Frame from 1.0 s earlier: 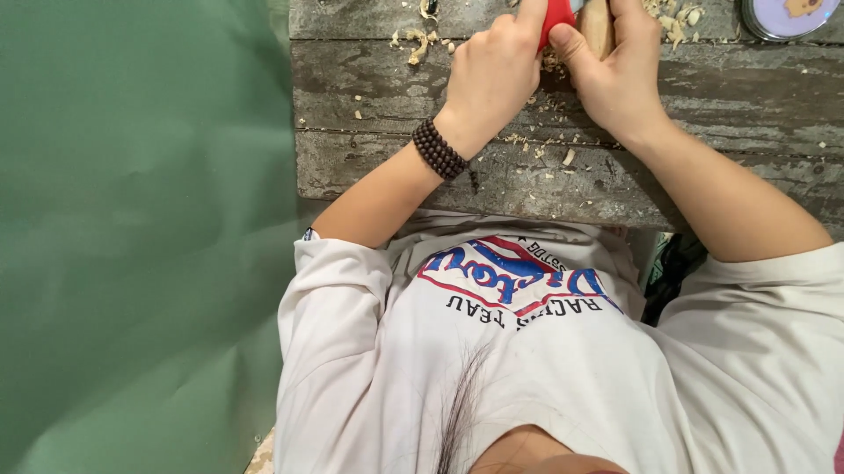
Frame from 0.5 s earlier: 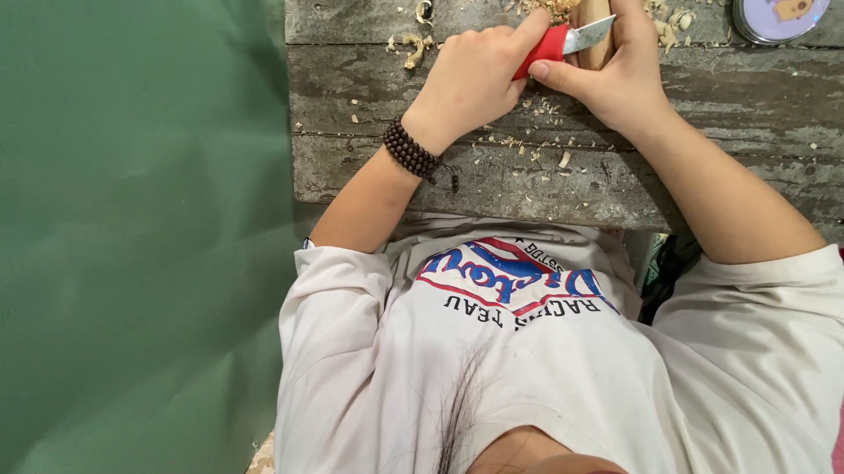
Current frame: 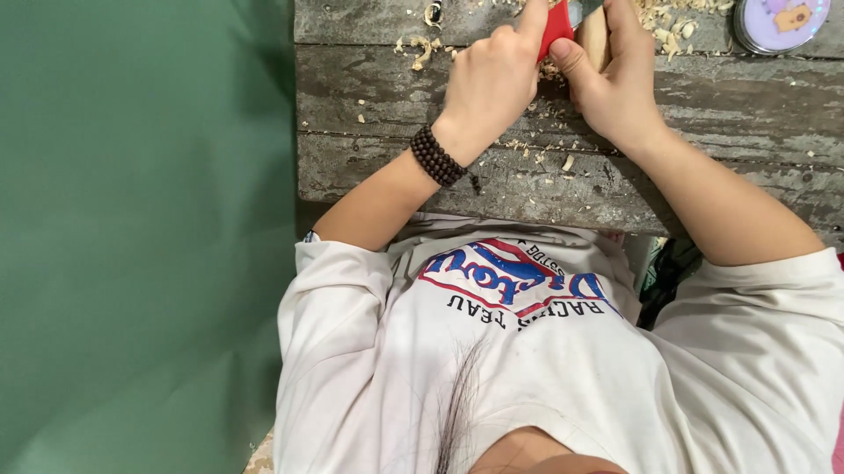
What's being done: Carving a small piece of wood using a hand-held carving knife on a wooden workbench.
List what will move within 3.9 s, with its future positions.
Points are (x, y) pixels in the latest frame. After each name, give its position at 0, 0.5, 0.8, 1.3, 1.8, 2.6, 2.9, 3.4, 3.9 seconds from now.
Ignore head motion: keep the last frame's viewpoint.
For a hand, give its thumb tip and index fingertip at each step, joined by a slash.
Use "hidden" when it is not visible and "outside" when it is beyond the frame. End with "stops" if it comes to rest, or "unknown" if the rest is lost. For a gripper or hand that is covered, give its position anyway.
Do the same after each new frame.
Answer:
red-handled carving knife: (557, 24) (562, 47) (561, 31) (558, 44) (555, 40) (555, 47) (553, 51) stops
left hand: (522, 51)/outside (527, 67)/(545, 26) (527, 54)/(546, 8) (524, 65)/(548, 11) (525, 62)/(541, 22) (519, 70)/(542, 26) (515, 73)/(537, 31) stops
right hand: (553, 38)/(590, 35) (546, 68)/outside (550, 54)/(587, 29) (545, 63)/(584, 16) (546, 61)/(586, 4) (550, 73)/(596, 21) (546, 77)/(586, 23) (544, 70)/outside (539, 73)/(579, 10)

